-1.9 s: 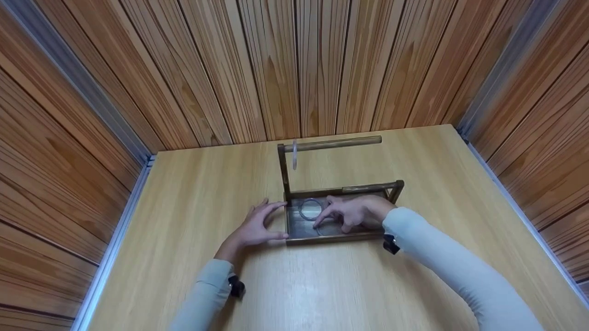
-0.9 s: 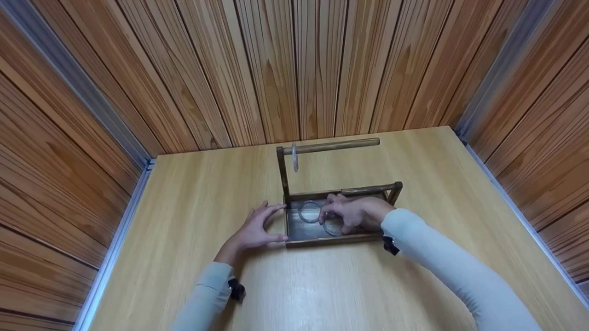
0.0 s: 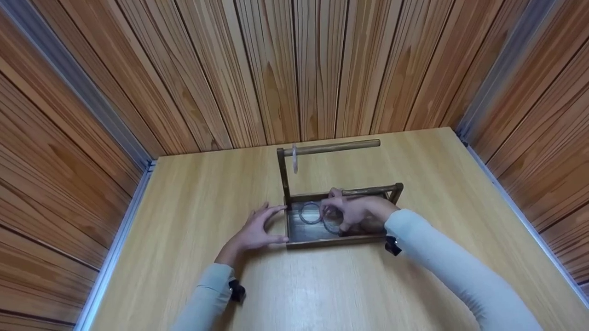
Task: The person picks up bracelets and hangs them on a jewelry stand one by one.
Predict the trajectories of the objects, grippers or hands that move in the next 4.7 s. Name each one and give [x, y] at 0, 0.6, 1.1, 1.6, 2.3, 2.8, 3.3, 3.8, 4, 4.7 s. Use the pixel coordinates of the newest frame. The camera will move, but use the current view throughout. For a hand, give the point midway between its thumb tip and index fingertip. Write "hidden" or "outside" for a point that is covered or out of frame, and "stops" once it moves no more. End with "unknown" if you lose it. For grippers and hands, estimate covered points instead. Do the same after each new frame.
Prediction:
pale translucent pink bangle: [334, 221] [331, 218] [334, 221] [337, 227] [347, 233] [356, 236] [362, 233] [369, 217] [374, 212] [395, 173]
right hand: [335, 221] [333, 225] [334, 229] [337, 234] [347, 240] [358, 244] [363, 242] [369, 226] [374, 219] [394, 179]

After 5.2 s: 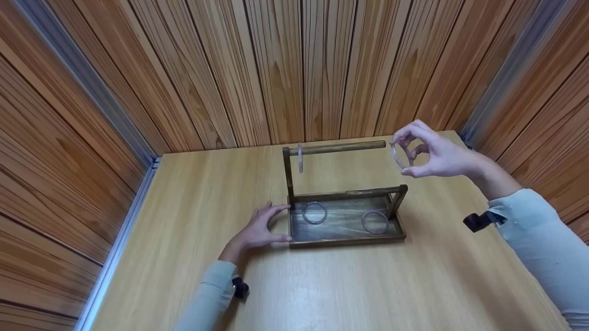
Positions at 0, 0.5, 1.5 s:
pale translucent pink bangle: [399, 157] [398, 146] [389, 144]
right hand: [402, 160] [401, 147] [392, 146]

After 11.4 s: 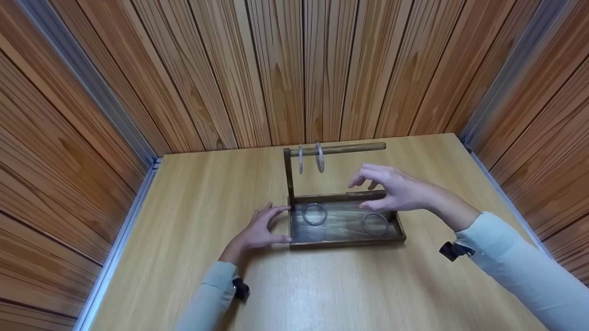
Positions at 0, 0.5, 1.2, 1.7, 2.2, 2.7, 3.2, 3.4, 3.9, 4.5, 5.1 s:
right hand: [360, 197] [377, 196] [396, 195] [407, 202] [413, 206] [413, 214] [409, 220] [407, 222] [404, 226] stops

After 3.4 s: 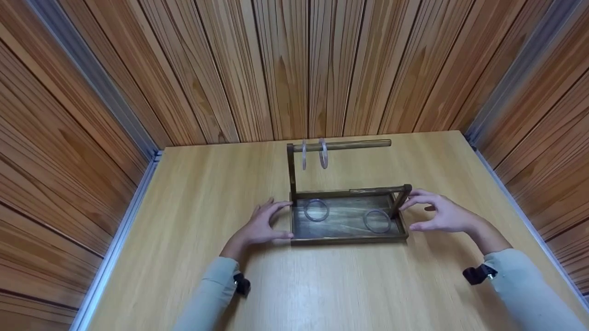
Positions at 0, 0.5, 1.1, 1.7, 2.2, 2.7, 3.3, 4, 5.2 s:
left hand: [297, 220] [297, 219] [297, 220] [297, 220] [297, 220] [299, 219] [307, 218] [322, 218] [331, 220]

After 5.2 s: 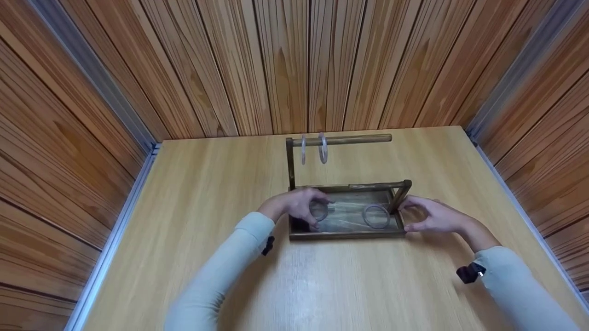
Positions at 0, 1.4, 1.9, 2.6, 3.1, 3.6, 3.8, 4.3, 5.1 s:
thin translucent gray bangle: [316, 210] [318, 217] [319, 216] [316, 213] [314, 213] [317, 212] [320, 211] [329, 208] [348, 200]
left hand: [330, 215] [327, 223] [328, 220] [326, 220] [326, 219] [331, 217] [335, 217] [342, 210] [359, 202]

